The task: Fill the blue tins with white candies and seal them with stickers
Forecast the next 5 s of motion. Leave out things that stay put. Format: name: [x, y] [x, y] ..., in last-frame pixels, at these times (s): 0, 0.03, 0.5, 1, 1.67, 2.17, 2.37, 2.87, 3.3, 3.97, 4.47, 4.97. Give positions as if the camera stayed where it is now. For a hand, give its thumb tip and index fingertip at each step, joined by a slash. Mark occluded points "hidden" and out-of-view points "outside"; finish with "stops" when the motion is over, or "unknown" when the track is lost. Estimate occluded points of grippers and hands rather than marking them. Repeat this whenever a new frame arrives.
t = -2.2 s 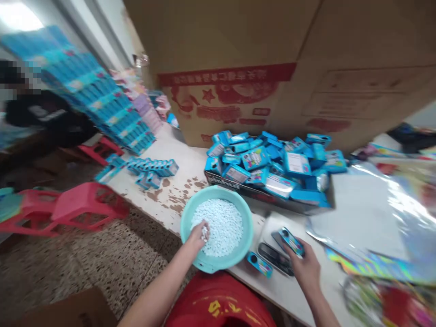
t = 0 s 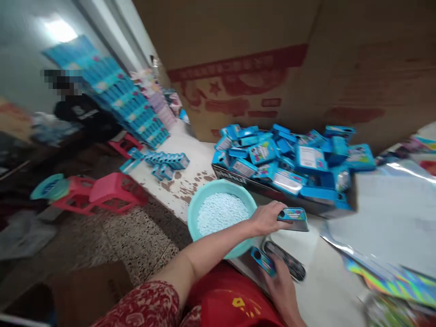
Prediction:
blue candy tin: [293, 218] [284, 210] [214, 188] [174, 176] stops
blue candy tin: [263, 262] [263, 259] [267, 259] [273, 258] [243, 255] [243, 227] [233, 222] [228, 220] [228, 219] [228, 219] [231, 219] [234, 219]
left hand: [287, 225]/[284, 209] [282, 219]/[278, 202] unknown

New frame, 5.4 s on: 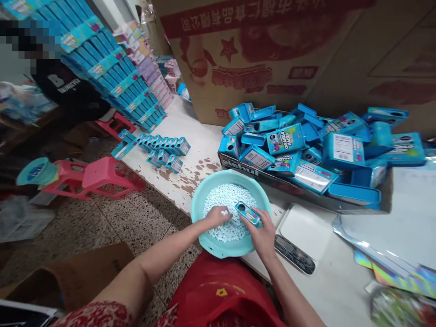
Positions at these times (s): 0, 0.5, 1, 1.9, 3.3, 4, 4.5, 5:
blue candy tin: [248, 214] [234, 213] [237, 215] [241, 218] [314, 231] stops
blue candy tin: [229, 147] [229, 147] [229, 147] [229, 147] [227, 144] [236, 183] [266, 231] [247, 221]
left hand: [233, 215]/[228, 217] [221, 186]/[220, 191] [227, 182]/[227, 194] [234, 184]/[235, 196] [249, 164]/[247, 156] [233, 177]/[236, 178] [243, 203]/[242, 200] unknown
right hand: [244, 216]/[250, 209] [227, 215]/[232, 207] [230, 216]/[236, 207] [235, 218]/[239, 209] [315, 232]/[323, 228] [284, 240]/[298, 231] [271, 224]/[277, 219] [248, 217]/[257, 211]

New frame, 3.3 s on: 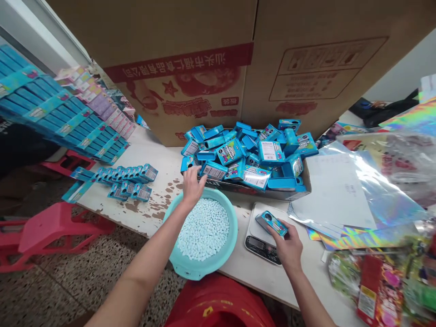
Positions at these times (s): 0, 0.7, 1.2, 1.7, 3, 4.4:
blue candy tin: [188, 164] [202, 199] [234, 237] [218, 233] [204, 225] [219, 232]
left hand: [207, 179]/[205, 172] [193, 194]/[199, 195] [213, 216]/[213, 213] unknown
right hand: [269, 224]/[276, 219] [243, 241]/[250, 228] [234, 228]/[241, 222] [215, 228]/[224, 220] [194, 229]/[203, 215] [214, 234]/[221, 226]

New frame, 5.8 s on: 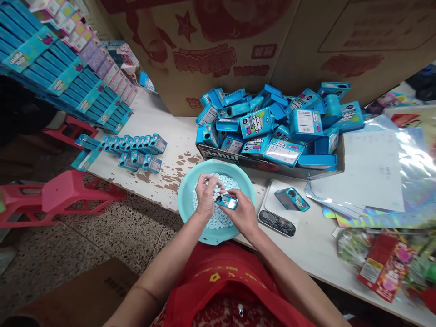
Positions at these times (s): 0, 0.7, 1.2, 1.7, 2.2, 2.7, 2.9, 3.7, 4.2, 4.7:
blue candy tin: [227, 202] [229, 200] [240, 199] [232, 202] [221, 203] [221, 206] [222, 205] [312, 243] [312, 240] [317, 240]
left hand: [216, 175]/[211, 180] [220, 179]/[221, 181] [237, 216]/[236, 211] [216, 193]/[214, 196] [213, 178]/[213, 188] [204, 178]/[205, 184] [206, 181]/[206, 186] [305, 165]/[295, 175] [303, 163]/[296, 175] [290, 169]/[278, 178]
right hand: [222, 205]/[226, 193] [225, 202]/[230, 192] [239, 201]/[247, 195] [231, 204]/[236, 196] [221, 206]/[223, 197] [224, 209]/[230, 201] [225, 209]/[231, 201] [334, 243]/[343, 243] [336, 239]/[343, 239] [343, 241]/[351, 242]

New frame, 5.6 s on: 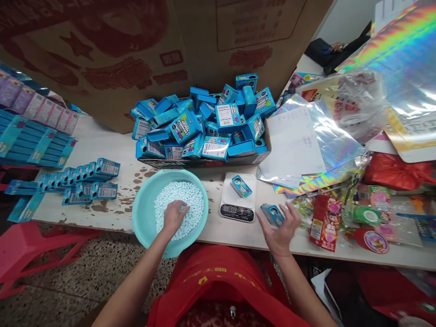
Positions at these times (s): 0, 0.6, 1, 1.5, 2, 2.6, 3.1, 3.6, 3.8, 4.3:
blue candy tin: [240, 187] [199, 202] [193, 204] [222, 200] [242, 190] [242, 190] [242, 190] [191, 178] [120, 178] [124, 180]
blue candy tin: [273, 215] [280, 218] [280, 218] [280, 218] [280, 218] [275, 215] [275, 217] [252, 195] [247, 193] [246, 191]
left hand: [189, 206]/[187, 207] [172, 182]/[185, 185] [176, 187]/[180, 189] [179, 186]/[181, 189] [183, 192]/[186, 196] [195, 197]/[195, 193] [229, 191]/[227, 188] [182, 188]/[182, 187] [116, 187]/[115, 189] unknown
right hand: [258, 210]/[277, 203] [197, 207]/[195, 198] [187, 209]/[188, 198] [221, 207]/[228, 197] [249, 202]/[261, 191] [284, 220]/[288, 214] [274, 220]/[282, 213] [249, 198]/[257, 191] [248, 198]/[259, 189] [269, 215]/[274, 208]

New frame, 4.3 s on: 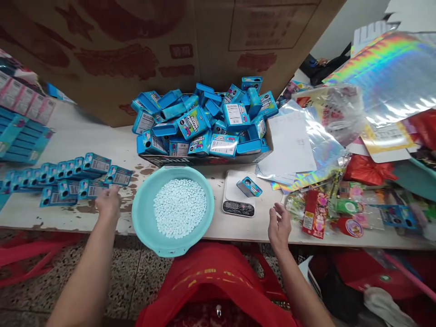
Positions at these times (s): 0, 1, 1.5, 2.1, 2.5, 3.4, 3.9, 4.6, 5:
blue candy tin: [249, 187] [189, 200] [101, 191] [105, 191] stops
blue candy tin: [193, 123] [193, 123] [192, 127] [197, 201] [201, 198] [175, 221] [174, 216] [179, 208] [186, 203]
right hand: [272, 208]/[275, 203] [199, 203]/[200, 184] [189, 141]/[188, 114] [186, 213]/[196, 193] [201, 206]/[199, 195] [171, 225]/[176, 213] [170, 222]/[172, 212] [176, 213]/[178, 202] [184, 208]/[188, 198]

